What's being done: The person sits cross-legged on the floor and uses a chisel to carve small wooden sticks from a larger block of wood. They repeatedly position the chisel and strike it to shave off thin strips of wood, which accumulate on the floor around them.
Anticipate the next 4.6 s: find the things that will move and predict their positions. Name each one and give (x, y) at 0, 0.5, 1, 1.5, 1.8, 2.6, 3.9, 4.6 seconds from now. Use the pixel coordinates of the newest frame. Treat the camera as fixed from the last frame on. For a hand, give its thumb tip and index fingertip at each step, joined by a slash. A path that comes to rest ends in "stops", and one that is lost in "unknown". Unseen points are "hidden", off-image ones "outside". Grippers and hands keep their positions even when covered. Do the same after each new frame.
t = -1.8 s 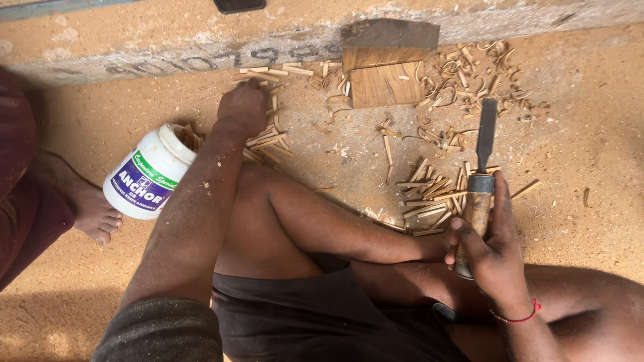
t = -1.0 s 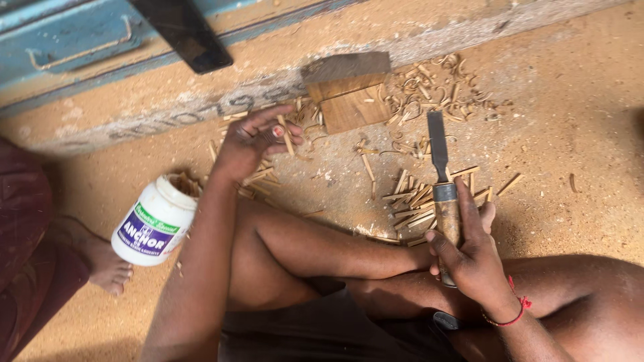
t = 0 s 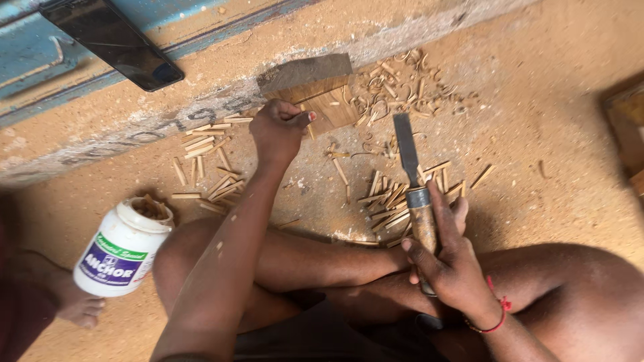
wood-handled chisel: (418, 199) (399, 190) (342, 179) (340, 177) (334, 173) (359, 153) (327, 144) (400, 141)
small wooden stick: (307, 122) (309, 114) (309, 107) (308, 108) (308, 108) (308, 108) (308, 108) (313, 106)
left hand: (310, 114)/(298, 115) (318, 111)/(307, 115) (319, 108)/(311, 110) (319, 139)/(319, 126) (319, 198)/(331, 149) (340, 209)/(340, 157) (323, 178)/(325, 119) (323, 113)/(305, 113)
right hand: (409, 244)/(436, 182) (394, 234)/(414, 176) (344, 215)/(353, 167) (341, 209)/(350, 166) (336, 206)/(349, 162) (349, 183)/(370, 139) (329, 183)/(342, 133) (386, 174)/(417, 123)

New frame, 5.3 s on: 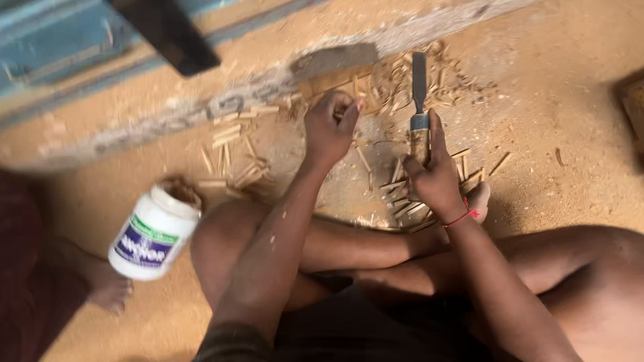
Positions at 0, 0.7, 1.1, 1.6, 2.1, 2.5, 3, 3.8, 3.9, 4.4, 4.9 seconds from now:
wood-handled chisel: (420, 124) (539, 138) (557, 135) (539, 142) (542, 143) (543, 141) (533, 140) (504, 155) (506, 208) (499, 177) (494, 159)
small wooden stick: (356, 104) (404, 134) hidden hidden hidden hidden hidden hidden hidden hidden hidden
thin wooden stick: (363, 159) (363, 159) (363, 159) (363, 159) (390, 174) (408, 180) hidden hidden hidden hidden hidden
left hand: (356, 107)/(347, 111) (403, 141)/(409, 129) (380, 157)/(387, 140) (345, 156)/(351, 142) (385, 177)/(380, 172) (391, 196)/(395, 183) (326, 119)/(330, 114) (200, 155)/(193, 160) (211, 163)/(196, 166) (220, 170)/(214, 167) (228, 171)/(217, 168)
right hand: (405, 164)/(431, 116) (510, 180)/(561, 118) (521, 177)/(589, 114) (508, 188)/(566, 127) (511, 190)/(571, 125) (509, 187)/(570, 124) (506, 183)/(552, 123) (490, 199)/(491, 218) (491, 209)/(493, 228) (489, 213)/(494, 232) (483, 207)/(486, 223)

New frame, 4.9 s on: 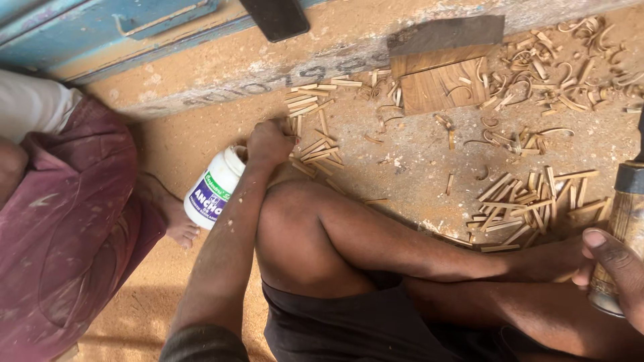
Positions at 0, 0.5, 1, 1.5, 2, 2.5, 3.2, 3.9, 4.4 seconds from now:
wood-handled chisel: (630, 186) (634, 178) (620, 183) (631, 188) (634, 193) outside (523, 176) (449, 167) (447, 165)
small wooden stick: (288, 127) (291, 124) (383, 100) (421, 122) (414, 98) (422, 92) (432, 84) stops
left hand: (296, 139)/(286, 134) (289, 135)/(288, 131) (373, 119)/(371, 92) (411, 141)/(410, 101) (405, 111)/(390, 88) (483, 112)/(485, 111) (436, 82)/(422, 86) (446, 79)/(428, 83) (426, 189)/(445, 135)
right hand: (592, 243)/(588, 262) (589, 236)/outside (576, 244)/outside (589, 251)/outside (584, 251)/outside (639, 259)/outside (509, 230)/(543, 165) (445, 205)/(462, 155) (445, 206)/(465, 151)

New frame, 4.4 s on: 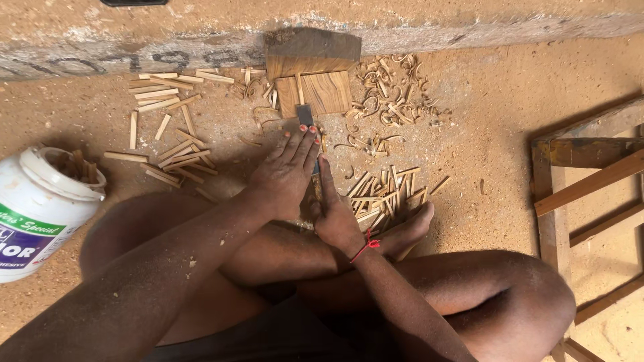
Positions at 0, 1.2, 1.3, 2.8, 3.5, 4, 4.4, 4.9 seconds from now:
wood-handled chisel: (315, 167) (316, 169) (317, 169) (319, 171) (311, 139) (322, 171) (320, 174) (314, 140)
left hand: (298, 191)/(312, 139) (305, 187)/(317, 132) (305, 194)/(316, 136) (309, 179)/(317, 129) (301, 173)/(312, 102) (314, 186)/(323, 137) (307, 201)/(319, 142) (307, 177)/(314, 102)
right hand: (316, 205)/(329, 154) (321, 208)/(333, 161) (319, 207)/(331, 156) (320, 205)/(333, 157) (301, 179)/(326, 124) (326, 209)/(339, 161) (319, 209)/(334, 158) (304, 180)/(327, 126)

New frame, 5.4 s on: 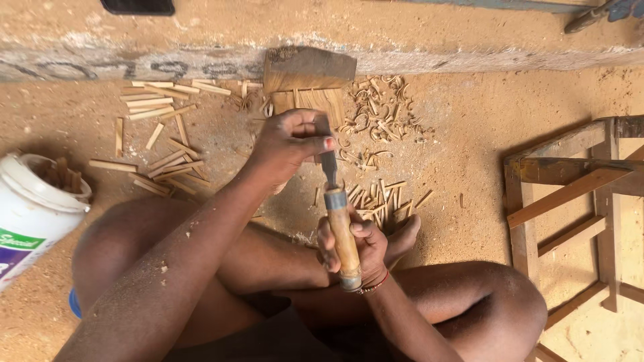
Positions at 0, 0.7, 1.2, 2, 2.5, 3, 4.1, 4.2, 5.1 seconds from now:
wood-handled chisel: (335, 200) (332, 204) (330, 204) (321, 198) (319, 182) (306, 181) (302, 170) (300, 164) (297, 145)
left hand: (332, 140)/(329, 118) (334, 136)/(323, 151) (315, 113)/(324, 141) (318, 118)/(314, 137) (281, 122)/(287, 119) (289, 191)/(305, 144) (285, 197)/(302, 140) (283, 193)/(303, 135) (290, 171)/(303, 111)
right hand: (358, 225)/(329, 185) (341, 220)/(309, 209) (342, 216)/(310, 207) (329, 211)/(304, 200) (319, 218)/(331, 174) (307, 215)/(319, 171) (289, 198)/(312, 158) (285, 195)/(310, 154) (290, 173)/(307, 130)

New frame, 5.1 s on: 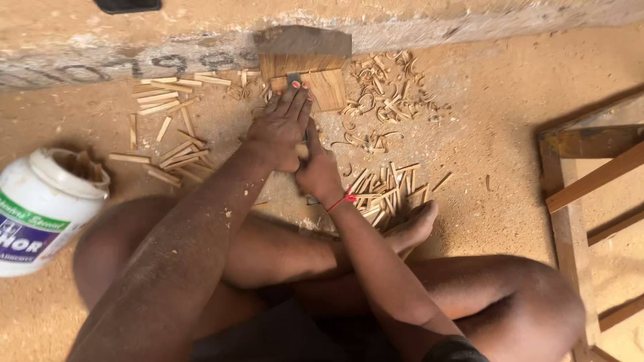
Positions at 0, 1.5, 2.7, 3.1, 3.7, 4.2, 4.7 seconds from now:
wood-handled chisel: (303, 131) (309, 130) (308, 132) (356, 130) (337, 165) (309, 169) (308, 169)
left hand: (296, 157)/(305, 96) (298, 154)/(307, 103) (297, 151)/(307, 98) (292, 110)/(287, 106) (300, 90)/(289, 99) (295, 178)/(313, 136) (295, 185)/(311, 136)
right hand: (299, 160)/(313, 116) (297, 164)/(321, 117) (294, 165)/(318, 121) (339, 152)/(370, 105) (333, 201)/(351, 154) (307, 202)/(321, 161) (307, 204)/(321, 160)

